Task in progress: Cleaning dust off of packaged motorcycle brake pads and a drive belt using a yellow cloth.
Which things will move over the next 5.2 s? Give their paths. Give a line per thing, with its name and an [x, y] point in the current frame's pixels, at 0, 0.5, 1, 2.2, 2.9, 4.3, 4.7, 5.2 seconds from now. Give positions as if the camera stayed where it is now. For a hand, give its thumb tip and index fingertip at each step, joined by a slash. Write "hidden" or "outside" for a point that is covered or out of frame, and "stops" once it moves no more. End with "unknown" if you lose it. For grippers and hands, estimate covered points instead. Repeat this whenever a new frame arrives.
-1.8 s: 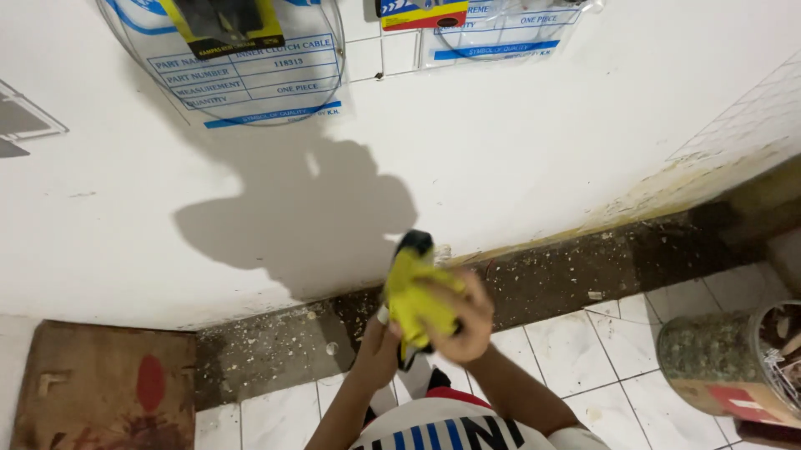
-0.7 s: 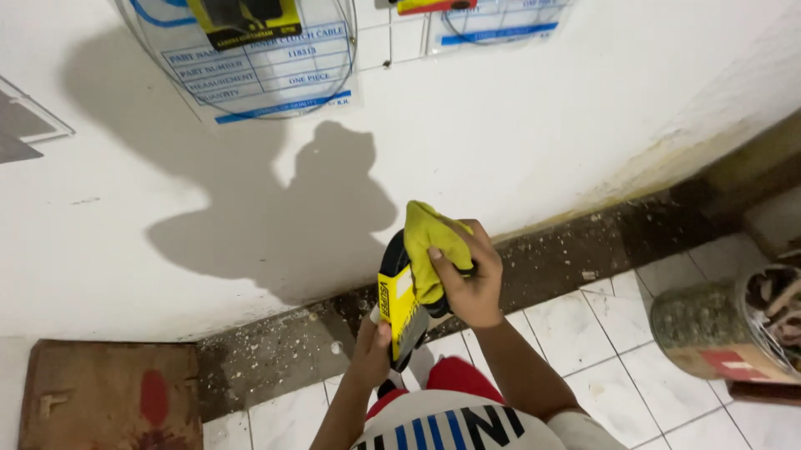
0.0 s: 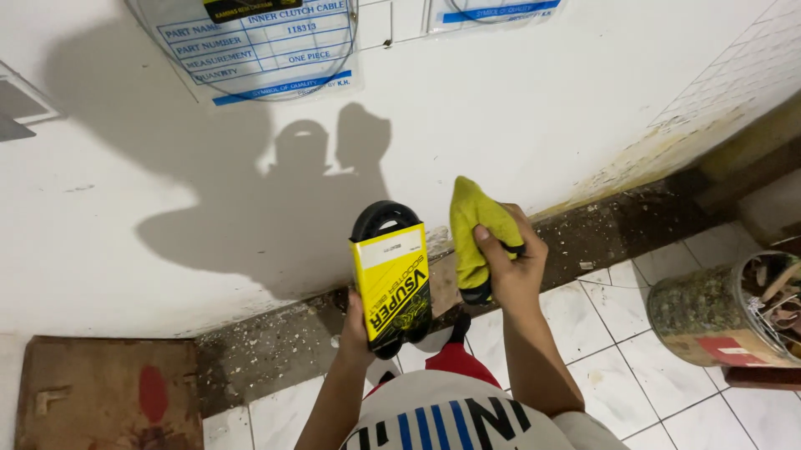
black drive belt in yellow sleeve: [392, 280] [395, 272] [396, 267] [373, 263] [343, 250] [338, 239] [315, 248] [334, 255]
yellow cloth: [477, 235] [432, 288] [432, 285] [422, 278] [400, 321] [414, 310] [390, 318] [416, 263]
left hand: [348, 296]/[385, 287] [385, 304]/[389, 266] [388, 307]/[399, 269] [360, 300]/[384, 280] [323, 283]/[359, 270] [314, 279]/[347, 262] [307, 291]/[330, 260] [311, 299]/[344, 275]
right hand: [472, 230]/[475, 219] [420, 287]/[423, 261] [425, 284]/[427, 265] [410, 294]/[420, 264] [396, 340]/[391, 304] [421, 324]/[412, 296] [393, 324]/[374, 308] [412, 270]/[408, 245]

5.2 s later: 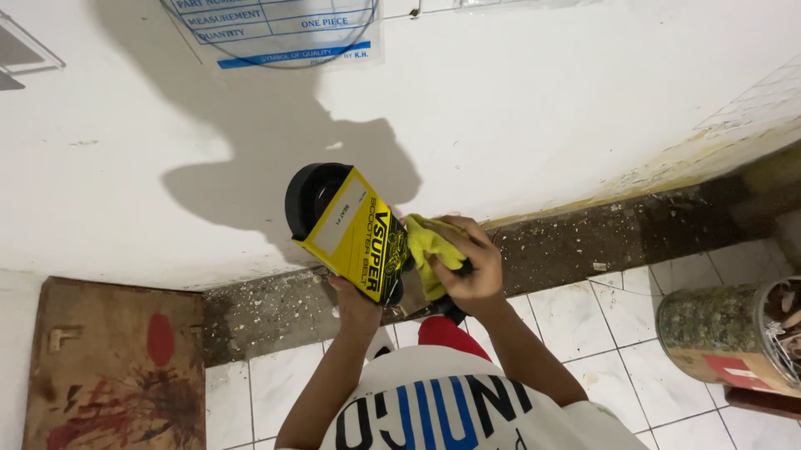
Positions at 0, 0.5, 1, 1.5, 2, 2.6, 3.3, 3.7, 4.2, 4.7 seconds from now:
black drive belt in yellow sleeve: [352, 235] [352, 226] [353, 225] [360, 236] [366, 245] [379, 234] [389, 240] [390, 244] [397, 277] [400, 278]
yellow cloth: [433, 252] [421, 290] [401, 322] [408, 298] [419, 244] [404, 296] [414, 291] [414, 291] [428, 236] [427, 232]
left hand: [326, 277]/[360, 256] [330, 272]/[355, 259] [337, 270]/[358, 254] [327, 271]/[368, 268] [341, 280]/[380, 289] [366, 282]/[394, 270] [379, 289]/[392, 259] [384, 294]/[386, 260] [377, 303]/[402, 290] [383, 306]/[406, 296]
right hand: [428, 259]/[426, 233] [413, 301]/[415, 275] [398, 325]/[395, 305] [401, 312]/[401, 284] [410, 254]/[412, 228] [400, 301]/[402, 272] [407, 295]/[409, 270] [409, 296]/[414, 269] [414, 257]/[416, 233] [421, 239]/[422, 217]

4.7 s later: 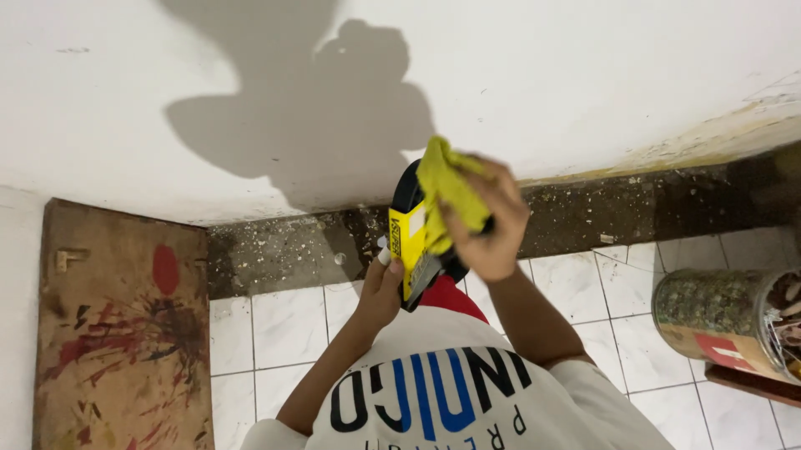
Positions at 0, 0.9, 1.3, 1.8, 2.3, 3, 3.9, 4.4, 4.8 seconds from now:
black drive belt in yellow sleeve: [411, 238] [413, 234] [412, 234] [402, 235] [400, 214] [399, 231] [385, 222] stops
yellow cloth: [449, 193] [458, 214] [463, 206] [437, 228] [410, 269] [444, 211] [429, 229] [438, 232] [444, 217]
left hand: [390, 265]/[414, 256] [396, 263]/[418, 246] [386, 268]/[408, 250] [377, 268]/[410, 253] [378, 262]/[405, 248] [379, 271]/[402, 247] [376, 277]/[396, 246] [370, 273]/[399, 251] [357, 261]/[394, 247]
right hand: [442, 200]/[446, 175] [446, 219]/[459, 200] [453, 210]/[465, 187] [426, 243]/[431, 217] [408, 274]/[411, 250] [429, 217]/[439, 196] [418, 247]/[424, 215] [427, 240]/[435, 213] [436, 220]/[441, 195]

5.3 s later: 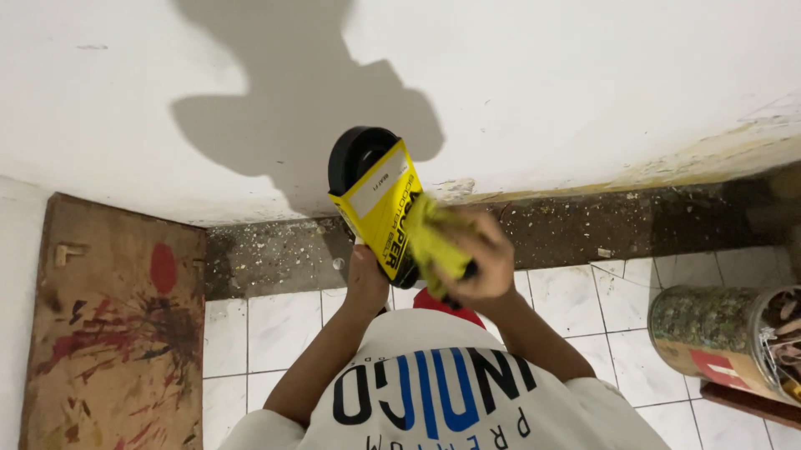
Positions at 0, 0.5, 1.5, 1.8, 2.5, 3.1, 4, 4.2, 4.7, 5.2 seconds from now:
black drive belt in yellow sleeve: [380, 207] [381, 199] [384, 197] [384, 194] [385, 198] [401, 200] [410, 217] [390, 208] [400, 205] [409, 223]
yellow cloth: [438, 246] [417, 276] [438, 247] [421, 273] [452, 243] [442, 245] [454, 236] [440, 253] [426, 264] [449, 241]
left hand: [349, 248]/[397, 248] [341, 226]/[396, 227] [356, 232]/[380, 231] [346, 232]/[387, 241] [357, 236]/[387, 228] [372, 244]/[411, 245] [385, 249]/[407, 249] [372, 250]/[399, 248] [374, 251]/[409, 249] [384, 258]/[401, 247]
right hand: [426, 262]/[431, 230] [414, 296]/[417, 266] [426, 268]/[428, 238] [420, 289]/[421, 258] [444, 258]/[447, 227] [432, 264]/[436, 236] [440, 252]/[445, 225] [427, 270]/[432, 239] [425, 277]/[428, 248] [435, 252]/[439, 224]

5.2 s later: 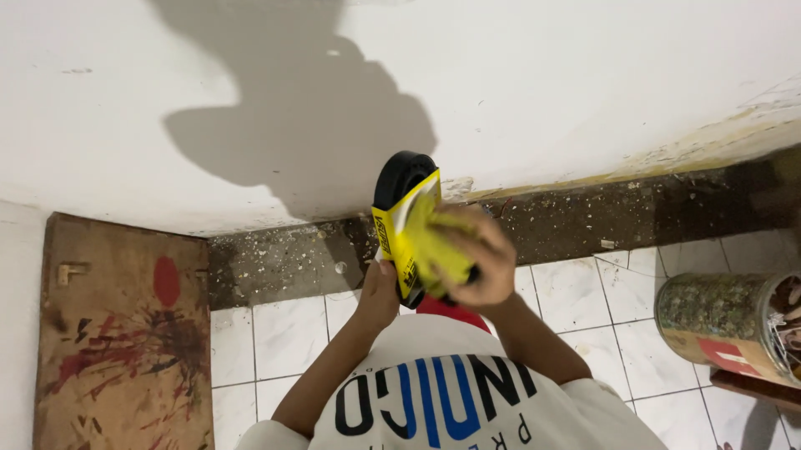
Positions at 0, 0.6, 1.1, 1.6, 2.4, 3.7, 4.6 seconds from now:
black drive belt in yellow sleeve: [405, 228] [401, 228] [406, 217] [406, 247] [406, 240] [421, 246] [423, 249]
yellow cloth: [442, 246] [441, 253] [423, 270] [439, 236] [440, 254] [464, 228] [471, 222]
left hand: [381, 264]/[399, 252] [374, 269]/[401, 265] [387, 264]/[409, 247] [393, 269]/[415, 255] [379, 261]/[411, 281] [405, 263]/[425, 259] [401, 264]/[422, 266]
right hand: [429, 258]/[431, 230] [434, 259]/[435, 229] [422, 284]/[420, 254] [430, 248]/[429, 223] [432, 260]/[434, 235] [454, 240]/[460, 214] [462, 221]/[470, 199]

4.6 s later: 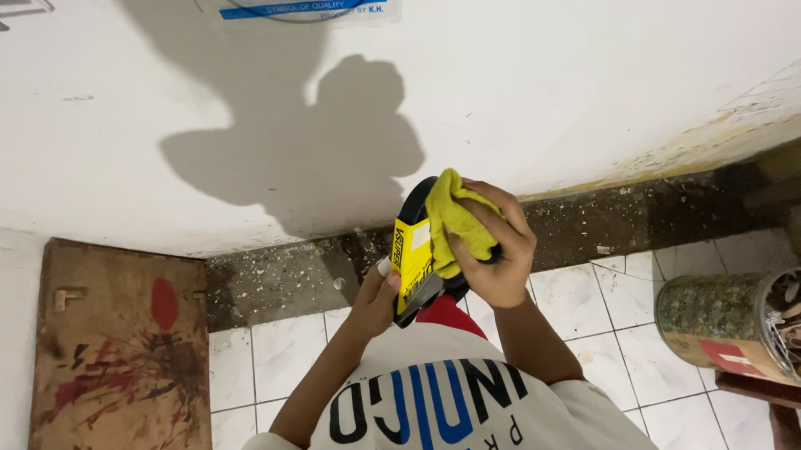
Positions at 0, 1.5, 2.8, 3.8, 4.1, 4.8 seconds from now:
black drive belt in yellow sleeve: [416, 252] [412, 247] [409, 248] [408, 214] [412, 242] [411, 238]
yellow cloth: [458, 222] [461, 216] [451, 214] [417, 266] [460, 206] [452, 211]
left hand: [395, 268]/[415, 270] [391, 270]/[405, 251] [379, 267]/[407, 263] [374, 252]/[399, 244] [385, 262]/[406, 254] [394, 260]/[406, 234]
right hand: [449, 222]/[456, 200] [451, 215]/[460, 195] [447, 215]/[454, 194] [412, 287]/[406, 259] [453, 204]/[459, 181] [442, 214]/[450, 190]

